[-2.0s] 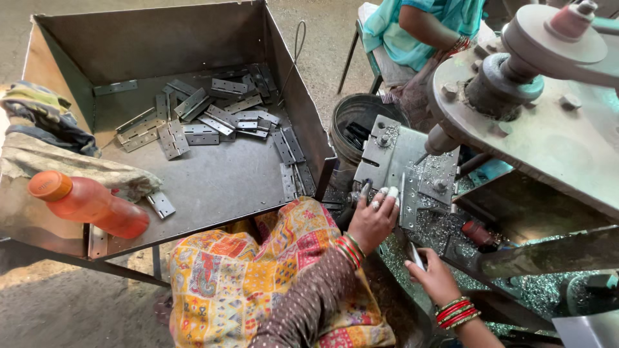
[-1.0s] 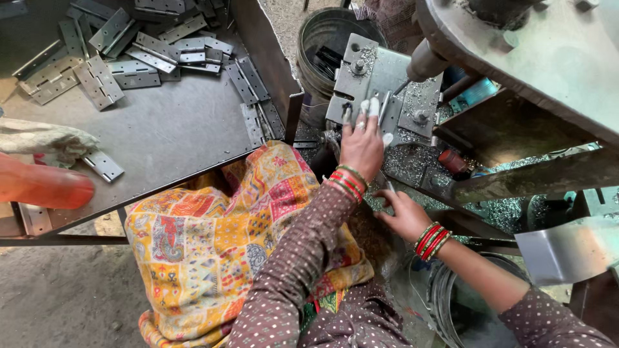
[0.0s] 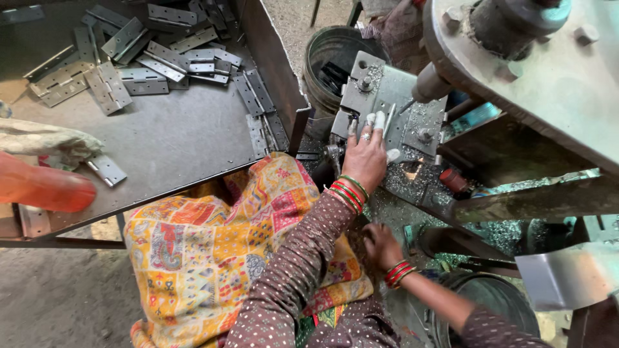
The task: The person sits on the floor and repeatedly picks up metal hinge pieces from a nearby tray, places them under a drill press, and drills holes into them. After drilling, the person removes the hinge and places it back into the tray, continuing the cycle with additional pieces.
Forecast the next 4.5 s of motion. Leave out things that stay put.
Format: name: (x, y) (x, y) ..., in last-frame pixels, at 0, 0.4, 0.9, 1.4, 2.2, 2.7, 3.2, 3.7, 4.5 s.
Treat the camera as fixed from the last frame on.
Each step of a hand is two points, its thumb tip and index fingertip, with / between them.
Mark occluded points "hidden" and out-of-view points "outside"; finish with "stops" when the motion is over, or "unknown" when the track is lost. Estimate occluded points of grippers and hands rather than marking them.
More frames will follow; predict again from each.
steel butt hinge: (390, 118) (389, 102) (390, 102) (393, 92) (392, 89) stops
steel butt hinge: (253, 93) (253, 93) (253, 93) (253, 93) (253, 93) (253, 93) (253, 88) (243, 113) (383, 122)
metal drill press lever: (366, 215) (369, 214) (370, 212) (368, 212) (380, 206) (389, 200) (390, 202) (387, 194) (387, 196)
left hand: (385, 148)/(377, 128) (387, 131)/(378, 113) (381, 136)/(376, 122) (384, 121)/(380, 116) (383, 121)/(381, 117) (274, 114)/(256, 108) (255, 93)/(245, 82) (247, 125)/(221, 108) (380, 146)/(376, 133)
right hand: (363, 237)/(366, 225) (368, 234)/(369, 222) (366, 235)/(368, 225) (365, 232)/(366, 222) (373, 235)/(377, 228) (384, 228)/(386, 224) (383, 225)/(385, 222) (376, 217)/(379, 213) (377, 220)/(379, 215)

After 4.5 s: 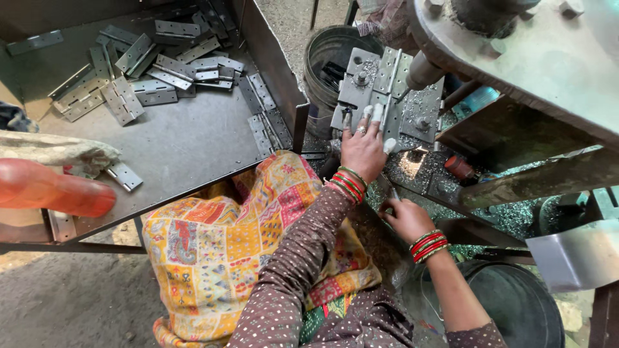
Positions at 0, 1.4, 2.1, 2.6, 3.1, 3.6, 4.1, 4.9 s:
steel butt hinge: (384, 118) (385, 101) (388, 91) (388, 80) (374, 127) (369, 115) (378, 130) (384, 98)
metal drill press lever: (393, 191) (384, 193) (378, 201) (372, 207) (384, 197) (383, 191) (385, 195) (389, 189)
left hand: (382, 141)/(378, 129) (377, 127)/(374, 118) (379, 118)/(378, 116) (377, 111)/(378, 106) (373, 163)/(371, 151) (403, 126)/(406, 116) (379, 149)/(367, 134) (381, 117)/(376, 109)
right hand: (383, 216)/(385, 211) (381, 220)/(385, 209) (368, 221)/(372, 216) (368, 224)/(372, 219) (372, 218)/(377, 212) (371, 215)/(376, 211) (373, 218)/(379, 213) (378, 219)/(384, 213)

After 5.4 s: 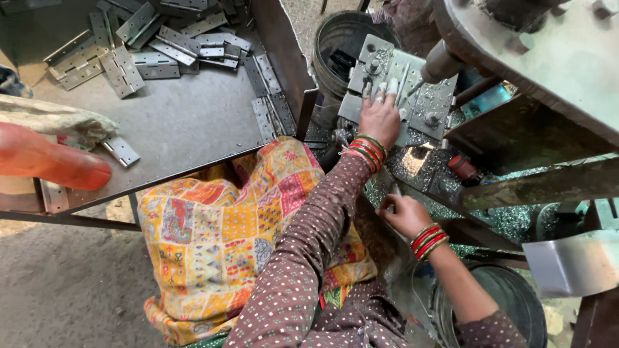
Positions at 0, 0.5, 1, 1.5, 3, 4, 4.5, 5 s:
steel butt hinge: (271, 117) (271, 117) (271, 117) (256, 117) (390, 138) (395, 100) (392, 102) (399, 88)
metal drill press lever: (395, 187) (393, 187) (391, 194) (388, 196) (396, 191) (378, 202) (368, 204) (371, 204)
left hand: (391, 117)/(388, 115) (388, 107)/(387, 107) (327, 111)/(319, 104) (249, 116)/(246, 108) (399, 163)/(381, 140) (391, 119)/(387, 108) (386, 129)/(382, 123) (389, 122)/(386, 118)
right hand: (381, 216)/(388, 211) (381, 215)/(387, 210) (378, 216)/(383, 208) (375, 217)/(381, 215) (382, 213)/(383, 209) (370, 218)/(372, 212) (366, 225)/(367, 218) (364, 225)/(368, 217)

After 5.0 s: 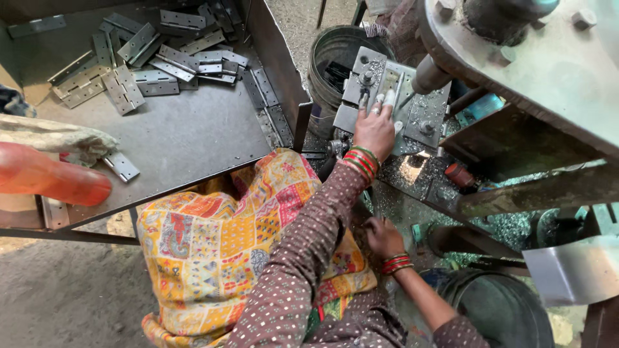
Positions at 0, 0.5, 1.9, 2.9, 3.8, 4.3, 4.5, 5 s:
steel butt hinge: (397, 93) (403, 81) (378, 117) (391, 104) (392, 98) (396, 87) (400, 78) (400, 78)
steel butt hinge: (274, 127) (274, 127) (274, 127) (274, 127) (274, 127) (274, 127) (274, 127) (259, 125)
metal drill press lever: (371, 208) (374, 206) (389, 197) (386, 195) (387, 193) (387, 192) (377, 203) (388, 199)
left hand: (387, 126)/(385, 123) (388, 111)/(386, 109) (368, 126)/(359, 105) (387, 131)/(381, 119) (379, 133)/(379, 129) (377, 127)/(379, 123) (386, 112)/(385, 107) (282, 110)/(267, 98)
right hand: (365, 229)/(369, 221) (367, 228)/(370, 221) (376, 220)/(382, 216) (376, 223)/(383, 217) (377, 221)/(383, 214) (376, 218)/(384, 211) (369, 222)/(374, 216) (375, 222)/(381, 220)

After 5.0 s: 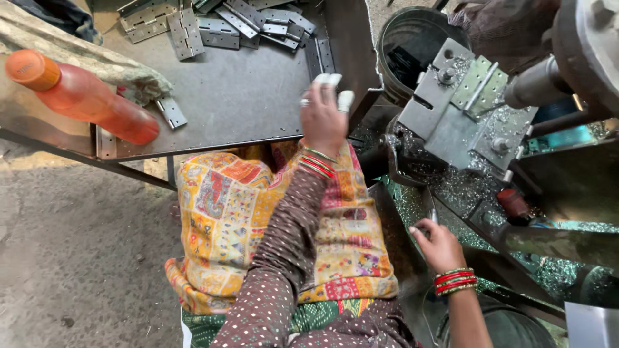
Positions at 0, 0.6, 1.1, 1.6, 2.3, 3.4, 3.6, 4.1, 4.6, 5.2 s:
steel butt hinge: (315, 105) (299, 103) (260, 110) (256, 116) (315, 126) (462, 131) (460, 128) (466, 127) (463, 132) (472, 104)
metal drill press lever: (431, 212) (434, 215) (434, 210) (436, 211) (431, 211) (421, 217) (424, 214) (413, 214) (423, 217) (433, 208)
left hand: (347, 96)/(334, 80) (307, 100)/(310, 86) (262, 87)/(260, 77) (257, 103)/(257, 100) (300, 123)/(298, 99) (444, 160)/(442, 149) (445, 159)/(443, 146) (447, 161)/(445, 149) (448, 159)/(446, 144) (452, 136)/(450, 129)

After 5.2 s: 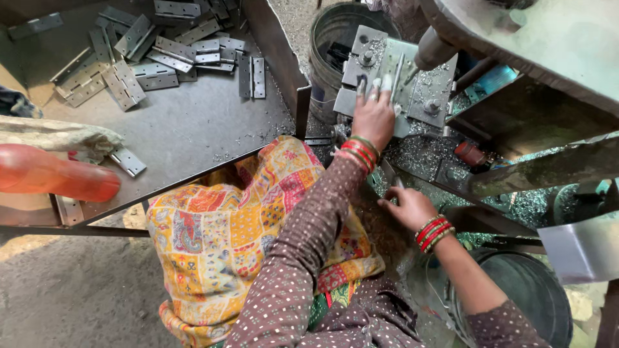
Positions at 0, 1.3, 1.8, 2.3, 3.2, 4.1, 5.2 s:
steel butt hinge: (398, 77) (393, 127) (365, 109) (394, 108) (395, 95) (394, 84) (398, 67)
metal drill press lever: (396, 180) (397, 183) (394, 184) (399, 182) (384, 189) (394, 177) (392, 184)
left hand: (388, 110)/(385, 104) (386, 156)/(390, 140) (393, 120)/(392, 97) (394, 129)/(386, 112) (388, 118)/(385, 108) (390, 110)/(384, 105) (387, 97)/(386, 88)

